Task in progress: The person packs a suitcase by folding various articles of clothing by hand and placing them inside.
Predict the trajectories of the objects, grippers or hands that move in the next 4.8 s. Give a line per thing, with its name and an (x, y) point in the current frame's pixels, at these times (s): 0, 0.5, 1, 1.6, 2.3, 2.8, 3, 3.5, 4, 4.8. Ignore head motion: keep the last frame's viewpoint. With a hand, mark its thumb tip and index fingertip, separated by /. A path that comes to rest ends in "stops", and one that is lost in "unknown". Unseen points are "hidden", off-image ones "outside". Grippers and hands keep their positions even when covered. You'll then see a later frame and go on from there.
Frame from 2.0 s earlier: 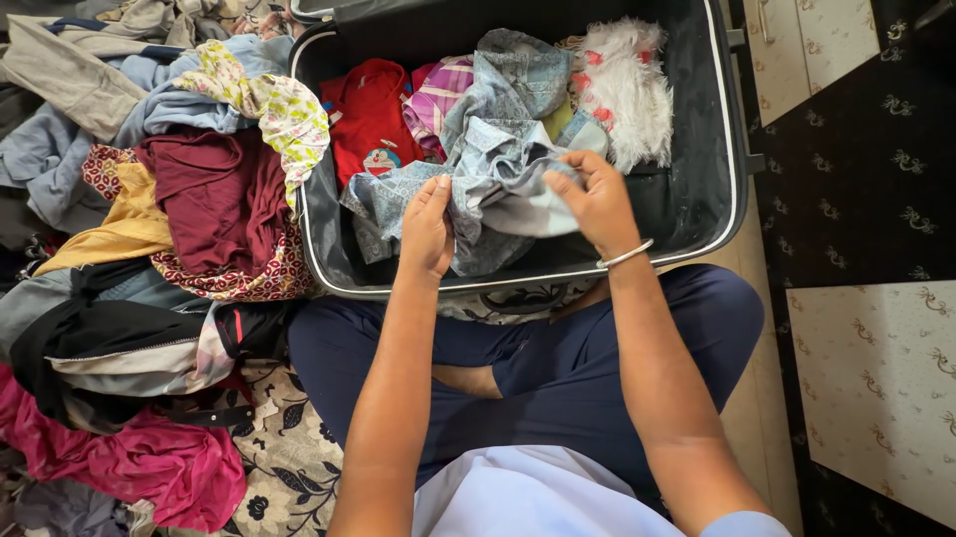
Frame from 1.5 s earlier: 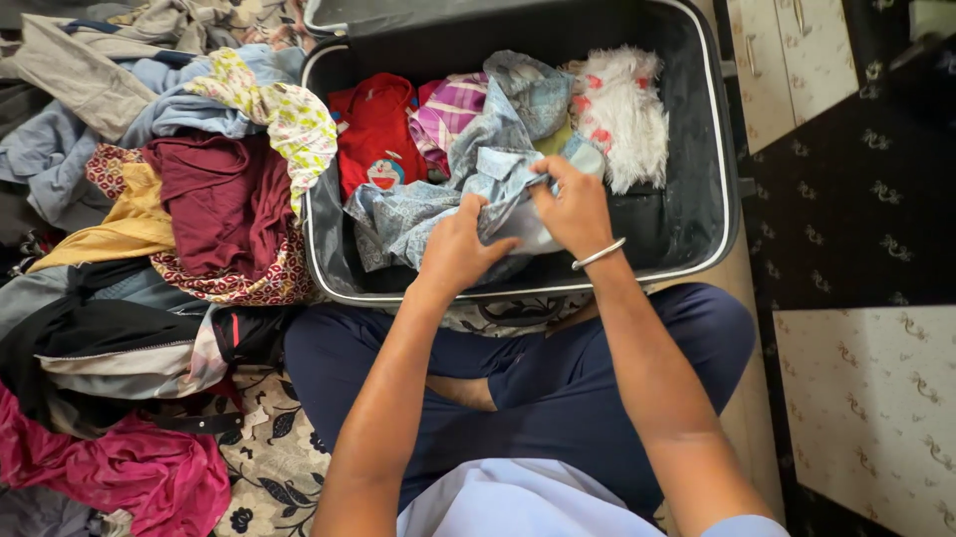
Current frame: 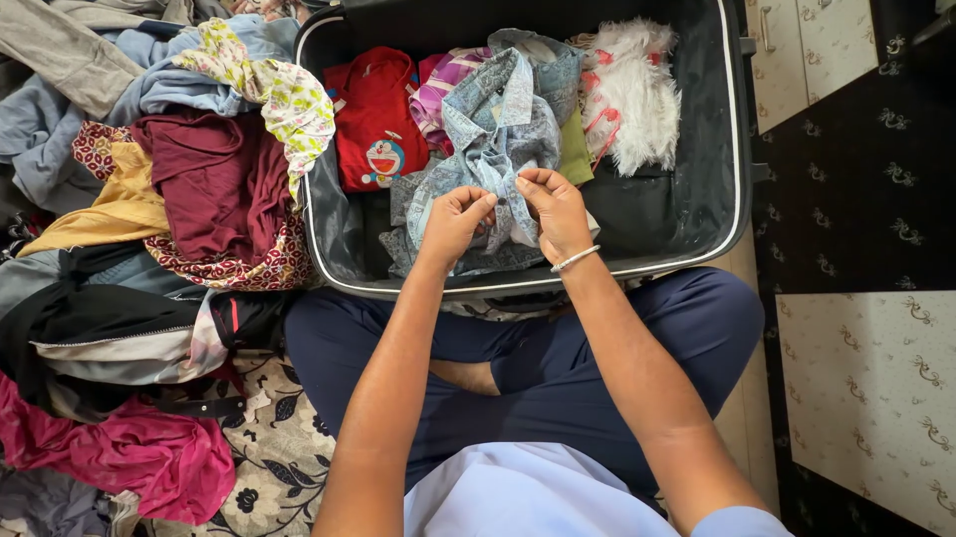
right hand: (523, 184)/(525, 176) (517, 199)/(510, 184) (514, 203)/(511, 194) (507, 209)/(507, 200) (504, 207)/(507, 205) (504, 212)/(504, 202) (503, 213)/(503, 203) (504, 213)/(504, 202) (509, 213)/(502, 203) (498, 210)/(507, 209)

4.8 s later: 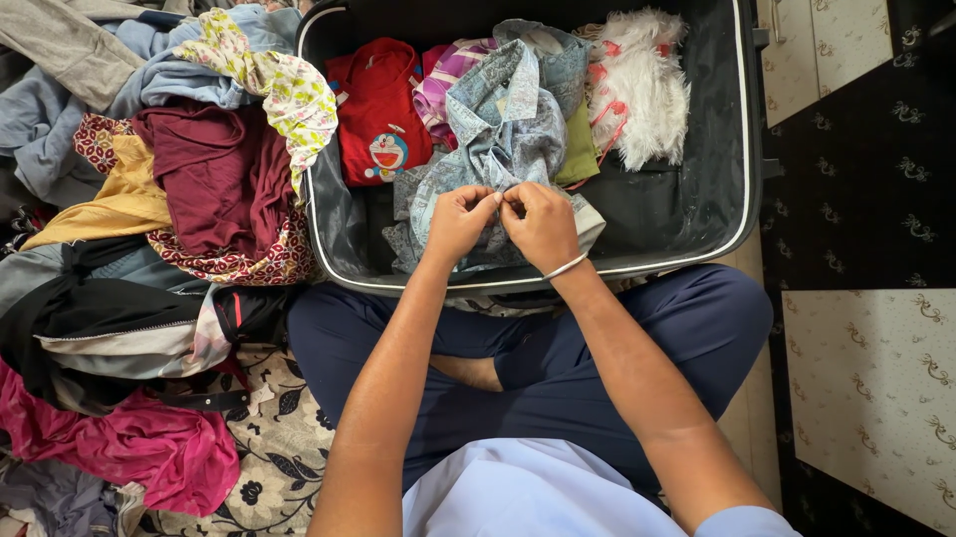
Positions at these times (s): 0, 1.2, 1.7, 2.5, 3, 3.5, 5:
left hand: (496, 196)/(498, 200) (491, 193)/(493, 201) (489, 195)/(489, 198) (477, 181)/(483, 191) (507, 207)/(494, 197) (487, 186)/(488, 191) (496, 190)/(488, 190)
right hand: (501, 202)/(510, 201) (502, 204)/(504, 202) (499, 202)/(500, 206) (514, 194)/(515, 193) (576, 145)/(572, 141) (517, 181)/(531, 166) (530, 195)/(511, 169)

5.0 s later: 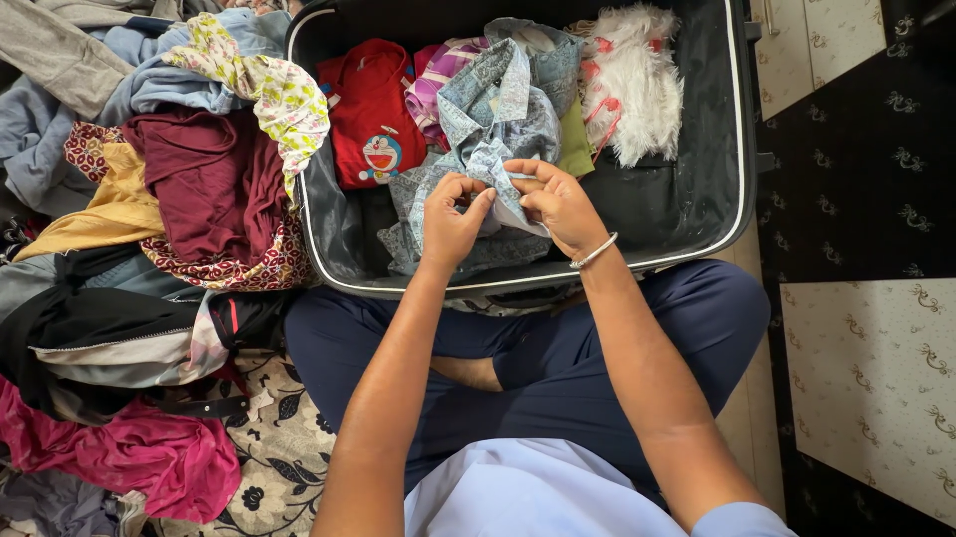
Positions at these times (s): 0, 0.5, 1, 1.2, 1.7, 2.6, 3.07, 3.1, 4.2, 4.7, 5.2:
light blue patterned shirt: (484, 155) (486, 156) (505, 159) (498, 153) (489, 157) stops
left hand: (491, 193)/(484, 193) (482, 192)/(473, 198) (500, 163)/(494, 162) (514, 185)/(511, 192) (506, 196)/(502, 202) stops
right hand: (525, 198)/(507, 172) (516, 197)/(514, 195) (572, 158)/(568, 149) (533, 173)/(533, 171) (523, 191)/(518, 188) (517, 199)/(515, 191) stops

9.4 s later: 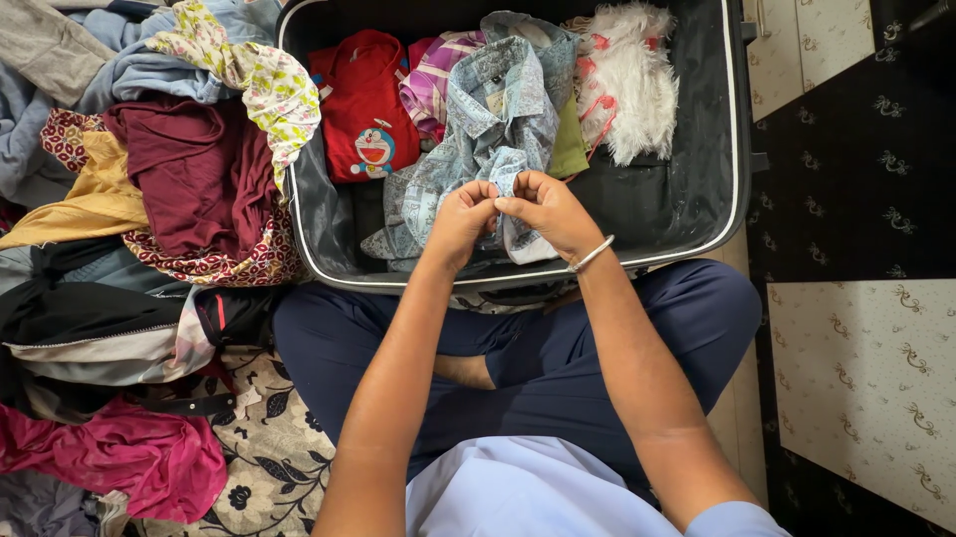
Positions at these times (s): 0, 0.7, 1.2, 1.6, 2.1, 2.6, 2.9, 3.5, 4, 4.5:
right hand: (504, 199)/(504, 193) (512, 187)/(509, 188) (519, 185)/(532, 188) (517, 196)/(513, 193) (516, 198)/(513, 194) (513, 199)/(509, 194) (512, 198)/(508, 192) (513, 198)/(511, 192) (511, 201)/(508, 194) (509, 205)/(509, 197)

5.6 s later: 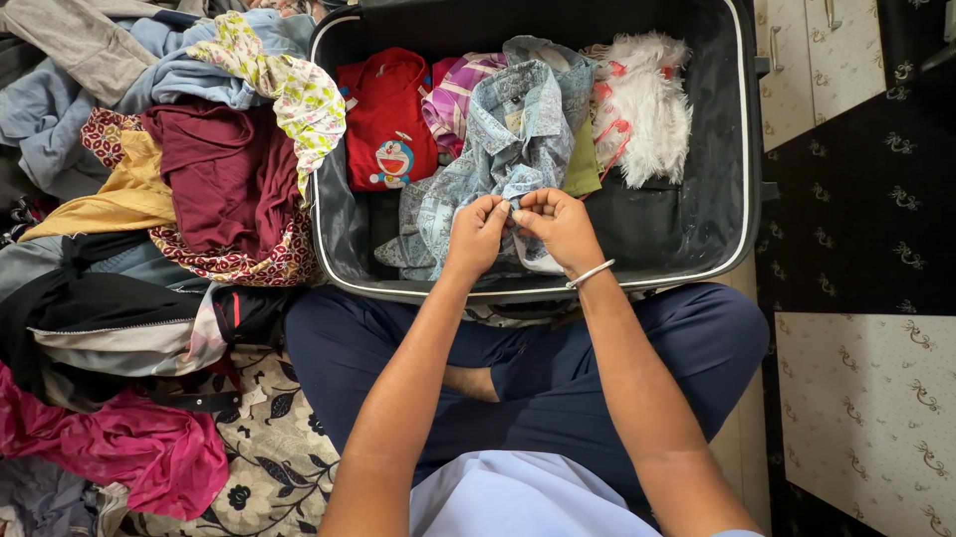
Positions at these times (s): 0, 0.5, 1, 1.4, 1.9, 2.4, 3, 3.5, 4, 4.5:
light blue patterned shirt: (499, 170) (500, 170) (499, 170) (504, 156) (524, 178) (518, 170) stops
left hand: (506, 204)/(513, 210) (508, 205)/(508, 213) (494, 188)/(503, 197) (521, 195)/(516, 194) (509, 152)/(514, 154) (516, 175)/(522, 173) (514, 192)/(512, 203) (513, 197)/(510, 207) (514, 200)/(517, 198) (521, 201)/(521, 202)
right hand: (520, 215)/(523, 205) (519, 212)/(517, 209) (521, 229)/(525, 229) (590, 161)/(585, 161) (571, 177)/(570, 169) (539, 192)/(543, 192) (551, 193)/(561, 182) (531, 202)/(526, 193) stops

